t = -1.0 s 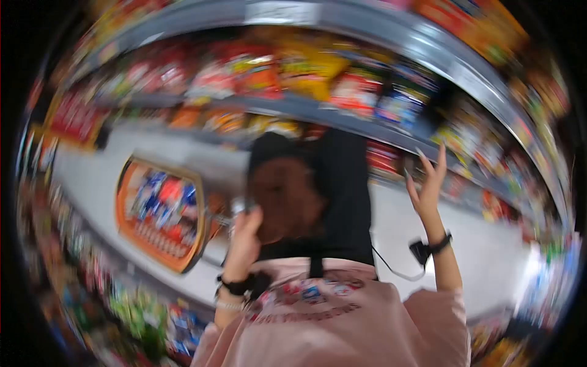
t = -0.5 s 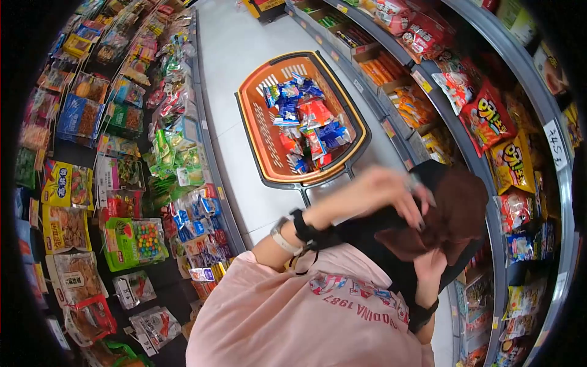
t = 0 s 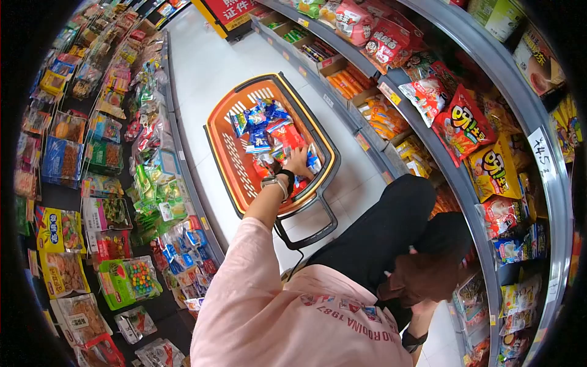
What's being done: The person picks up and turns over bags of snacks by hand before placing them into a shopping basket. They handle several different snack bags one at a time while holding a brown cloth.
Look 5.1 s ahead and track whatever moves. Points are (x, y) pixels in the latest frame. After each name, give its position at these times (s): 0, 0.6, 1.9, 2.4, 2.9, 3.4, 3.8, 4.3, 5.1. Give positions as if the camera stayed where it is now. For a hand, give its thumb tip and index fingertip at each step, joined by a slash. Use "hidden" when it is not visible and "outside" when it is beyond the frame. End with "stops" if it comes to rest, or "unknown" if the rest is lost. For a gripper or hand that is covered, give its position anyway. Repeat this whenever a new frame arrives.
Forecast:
brown cloth: (427, 272) (388, 250) (408, 221) (391, 209) (387, 237) (400, 242) (404, 238) (410, 240) (438, 250)
blue snack bag: (311, 160) (325, 221) (404, 277) (397, 267) (444, 283) (517, 312) hidden hidden hidden
left hand: (310, 176)/(304, 145) (331, 237)/(315, 163) (395, 259)/(401, 229) (377, 244)/(378, 222) (376, 258)/(372, 233) (385, 257)/(379, 225) (390, 256)/(385, 221) (399, 271)/(398, 228) (270, 155)/(266, 146)
right hand: (448, 273)/(427, 251) (419, 270)/(399, 235) (402, 291)/(405, 262) (406, 300)/(432, 265) (429, 295)/(451, 276) (521, 322)/(523, 311) (554, 291)/(554, 281) (530, 299)/(537, 292) (461, 278)/(455, 257)

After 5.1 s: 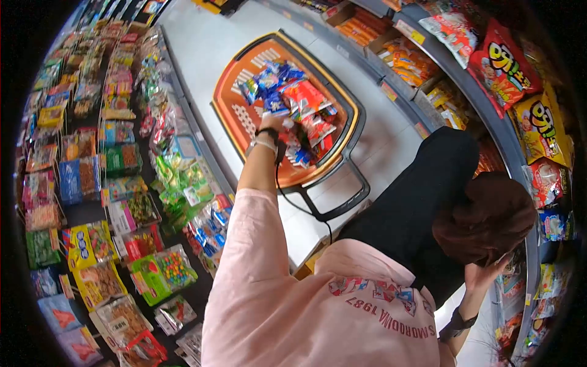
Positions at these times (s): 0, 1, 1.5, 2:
brown cloth: (483, 220) (464, 220) (455, 266) hidden
red Lonely God snack bag: (288, 138) (365, 169) (482, 232) (471, 225)
left hand: (289, 118)/(284, 109) (430, 254)/(437, 220) (455, 237)/(454, 192) (447, 236)/(441, 192)
right hand: (507, 258)/(501, 231) (449, 262)/(492, 237) (497, 255)/(470, 217) (454, 264)/(485, 228)

